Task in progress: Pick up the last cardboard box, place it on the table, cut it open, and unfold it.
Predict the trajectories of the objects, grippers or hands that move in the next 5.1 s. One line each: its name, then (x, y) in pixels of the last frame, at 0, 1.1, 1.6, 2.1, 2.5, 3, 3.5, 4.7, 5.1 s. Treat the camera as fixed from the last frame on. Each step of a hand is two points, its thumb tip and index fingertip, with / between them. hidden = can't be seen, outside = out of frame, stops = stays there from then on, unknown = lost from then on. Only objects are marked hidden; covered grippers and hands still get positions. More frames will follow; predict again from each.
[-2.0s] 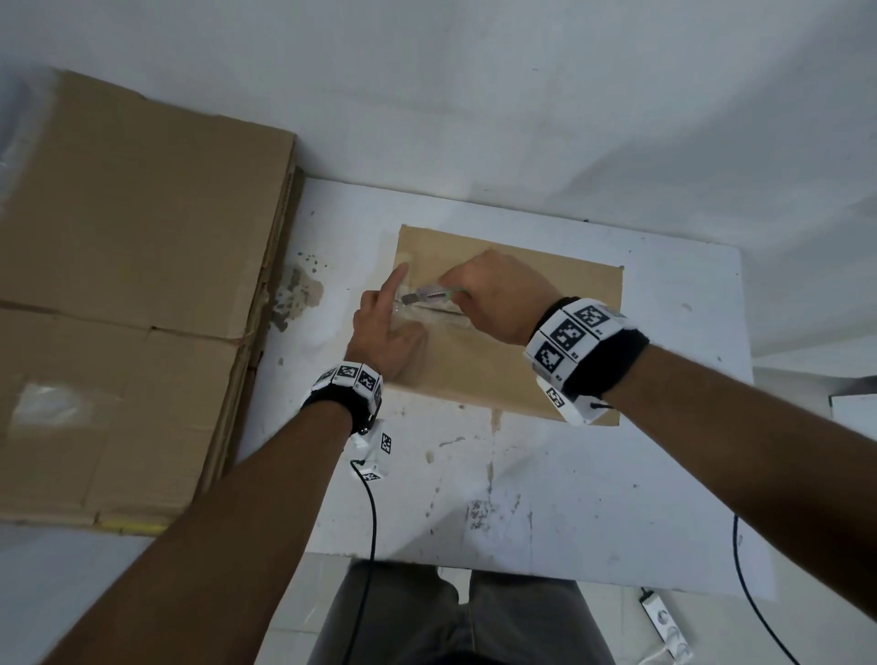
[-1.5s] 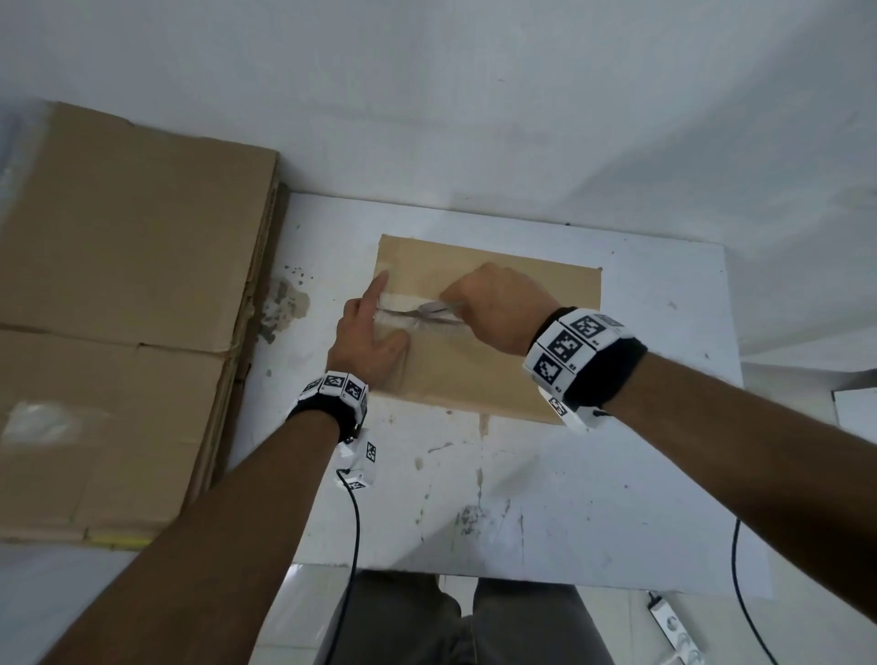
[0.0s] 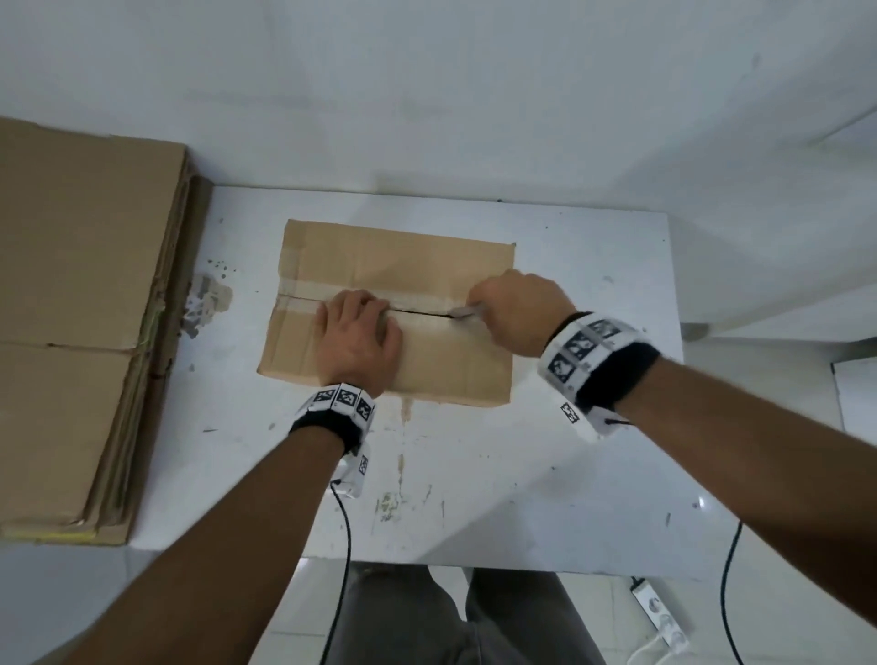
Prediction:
taped brown cardboard box: (392, 311) (407, 312) (414, 312) (405, 312) (401, 311) (402, 313) (396, 329) (397, 363) (342, 365)
green and clear utility knife: (466, 311) (571, 322) (606, 328) (568, 328) (553, 337) (525, 281) (483, 300) (523, 238) (506, 348)
left hand: (388, 324)/(382, 314) (470, 314)/(449, 328) (476, 332)/(457, 300) (471, 316)/(459, 285) (467, 310)/(457, 287) (426, 325)/(407, 306) (415, 359)/(306, 323) (370, 384)/(357, 301) (357, 326)/(338, 303)
right hand: (495, 311)/(485, 319) (572, 320)/(557, 315) (612, 335)/(606, 336) (567, 332)/(561, 335) (554, 335)/(550, 340) (527, 297)/(541, 315) (490, 321)/(497, 329) (538, 246)/(551, 275) (509, 341)/(490, 363)

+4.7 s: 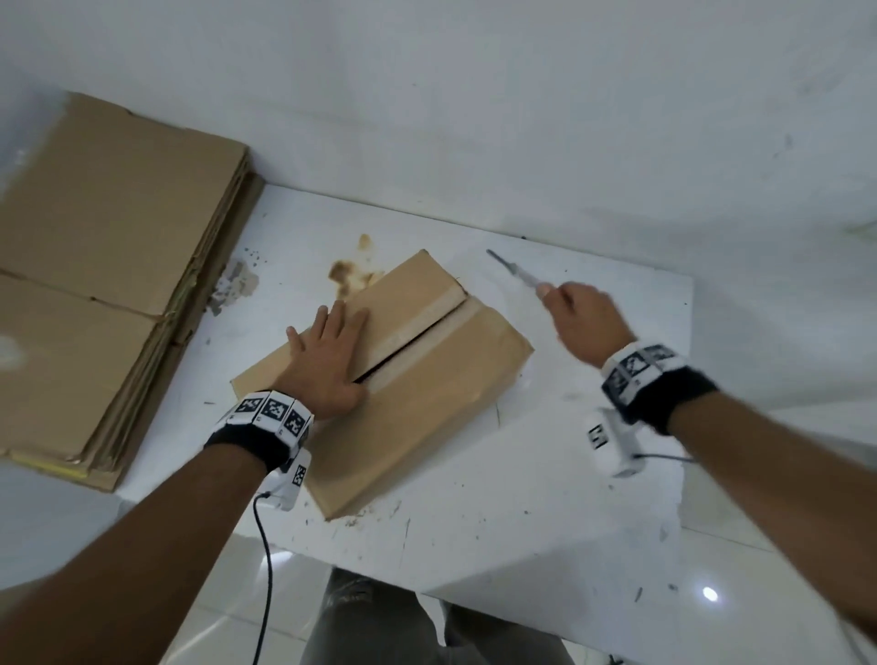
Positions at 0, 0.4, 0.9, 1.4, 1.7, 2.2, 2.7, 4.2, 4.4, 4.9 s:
taped brown cardboard box: (388, 373) (334, 365) (332, 376) (326, 345) (331, 341) (348, 356) (352, 353) (357, 297) (337, 293) (179, 284)
green and clear utility knife: (523, 276) (489, 378) (483, 395) (469, 345) (477, 351) (488, 371) (519, 369) (530, 405) stops
left hand: (358, 388)/(362, 308) (355, 330)/(343, 306) (416, 363)/(392, 367) (357, 304)/(346, 327) (360, 305)/(352, 327) (432, 357)/(405, 355) (467, 388)/(406, 350) (323, 299)/(328, 287) (262, 308)/(286, 327) (208, 367)/(165, 263)
right hand: (540, 286)/(551, 316) (498, 373)/(477, 391) (494, 392)/(479, 402) (481, 351)/(478, 336) (481, 364)/(480, 346) (493, 380)/(499, 366) (523, 384)/(532, 372) (371, 352)/(443, 339) (366, 324)/(477, 296) (190, 362)/(198, 321)

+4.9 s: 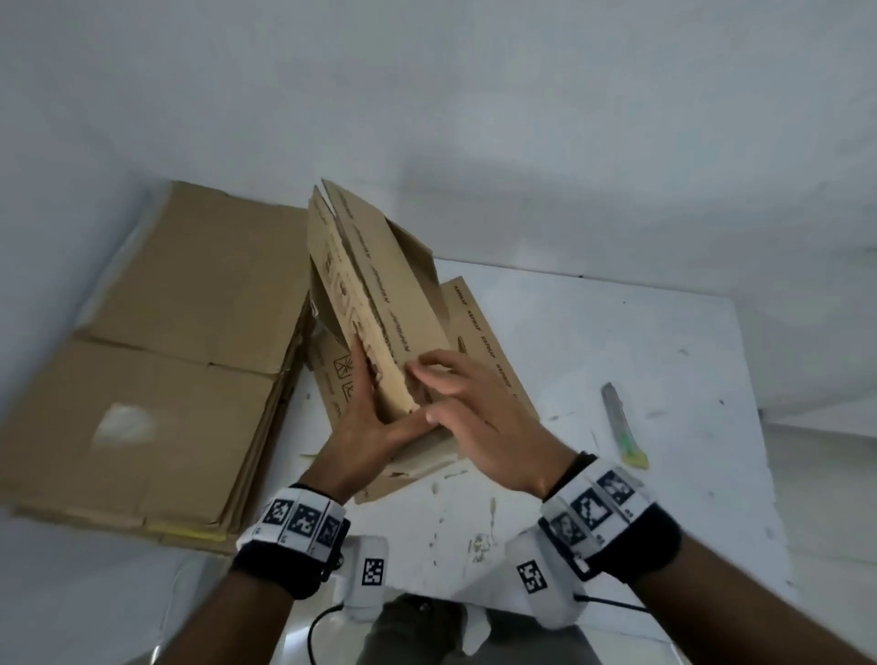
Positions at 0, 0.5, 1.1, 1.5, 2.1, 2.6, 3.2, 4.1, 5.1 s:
taped brown cardboard box: (397, 336) (406, 347) (443, 404) (452, 415) (454, 400) (455, 402) (459, 426) (169, 354) (193, 359)
left hand: (442, 404)/(358, 320) (433, 391)/(369, 307) (430, 389)/(415, 362) (378, 411)/(347, 380) (446, 348)/(413, 292) (447, 452)/(420, 402) (407, 499)/(342, 504) (16, 442)/outside (95, 414)/(101, 406)
right hand: (432, 399)/(408, 366) (450, 417)/(488, 409) (444, 428)/(483, 373) (523, 401)/(557, 377) (469, 329)/(494, 297) (473, 435)/(499, 395) (510, 483)/(567, 453) (264, 403)/(290, 376) (245, 387)/(284, 419)

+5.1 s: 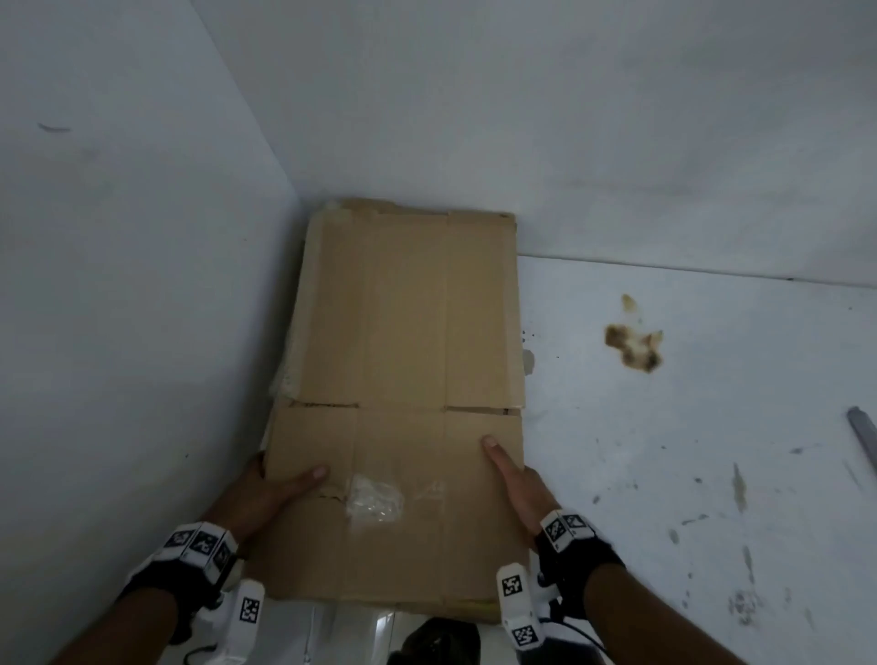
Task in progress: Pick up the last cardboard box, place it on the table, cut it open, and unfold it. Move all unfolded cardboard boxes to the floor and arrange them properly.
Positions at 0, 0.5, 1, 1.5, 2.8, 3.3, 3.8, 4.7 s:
taped brown cardboard box: (400, 398) (415, 414) (417, 421) (420, 408) (721, 392) outside outside outside
stack of flattened cardboard boxes: (404, 607) (417, 624) (413, 633) (419, 431) (732, 425) outside outside outside
left hand: (328, 472)/(295, 449) (320, 456)/(291, 468) (309, 398)/(288, 410) (345, 366)/(336, 389) (559, 451)/(508, 305) outside outside outside
right hand: (481, 435)/(494, 460) (496, 441)/(491, 468) (502, 383)/(529, 409) (482, 355)/(504, 380) outside/(829, 386) unknown

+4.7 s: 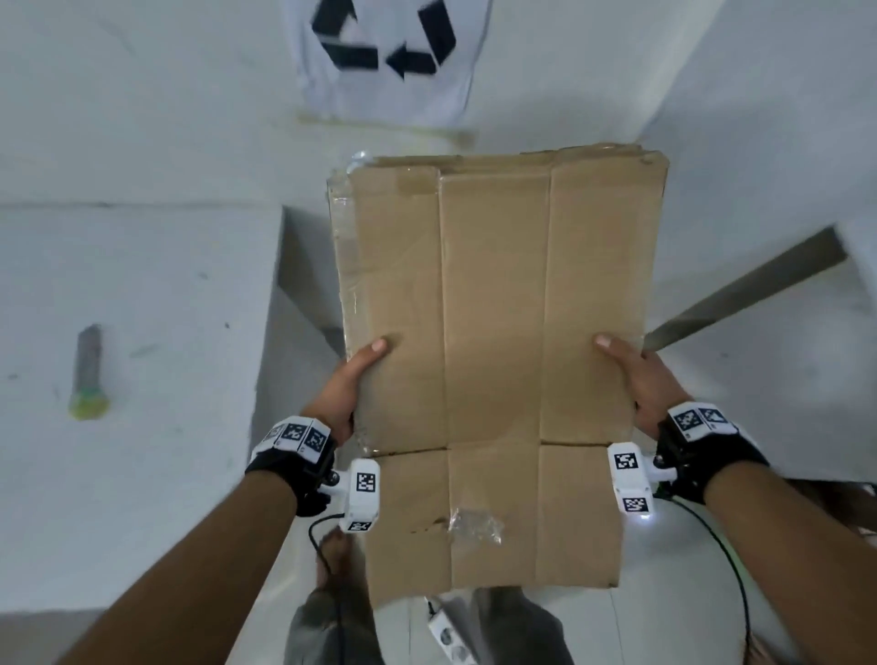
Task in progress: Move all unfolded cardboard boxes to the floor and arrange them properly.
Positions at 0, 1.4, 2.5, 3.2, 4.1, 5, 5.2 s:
taped brown cardboard box: (493, 370) (445, 428) (447, 452) (437, 435) (435, 430) stops
stack of flattened cardboard boxes: (491, 370) (445, 432) (447, 456) (439, 506) (440, 502) (432, 499) (432, 499)
left hand: (394, 341)/(402, 349) (419, 499)/(403, 507) (423, 535)/(405, 490) (418, 514)/(404, 476) (383, 479)/(385, 473) (381, 508)/(379, 497) (357, 472)/(367, 468)
right hand: (591, 338)/(586, 336) (477, 483)/(494, 487) (467, 530)/(491, 486) (457, 512)/(472, 472) (496, 479)/(499, 474) (470, 518)/(482, 494) (487, 486)/(498, 472)

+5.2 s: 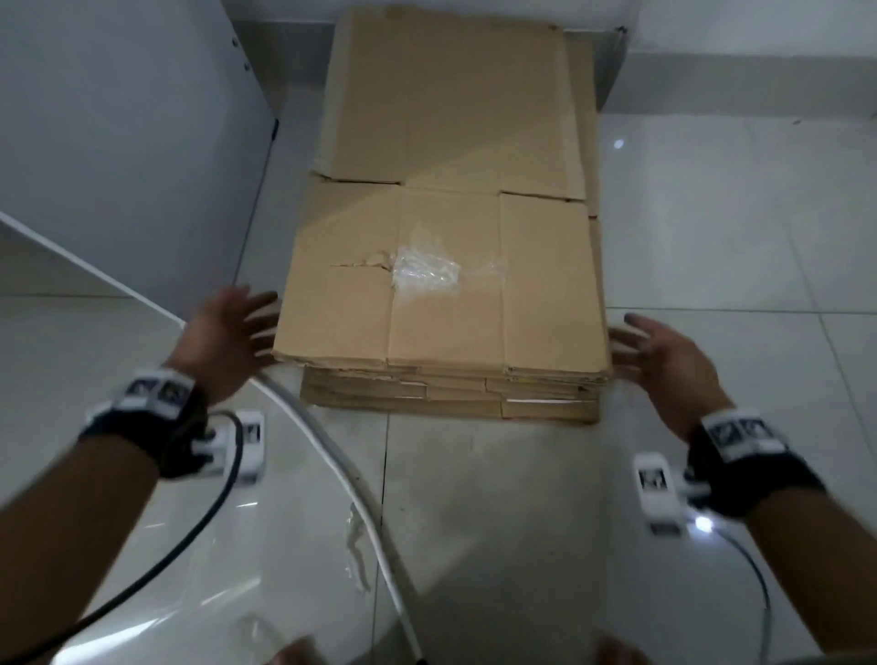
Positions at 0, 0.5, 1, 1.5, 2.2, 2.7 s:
taped brown cardboard box: (449, 195) (451, 200) (462, 205) (460, 194) (465, 199) (464, 207)
stack of flattened cardboard boxes: (447, 380) (449, 393) (455, 404) (458, 394) (459, 388) (455, 395)
left hand: (255, 290)/(288, 297) (370, 117)/(348, 148) (386, 105)/(373, 148) (378, 264)/(380, 287) (353, 306)/(347, 314) (349, 279)/(337, 278)
right hand: (606, 327)/(617, 319) (567, 129)/(575, 165) (550, 100)/(550, 137) (562, 224)/(546, 252) (591, 295)/(574, 308) (569, 297)/(586, 291)

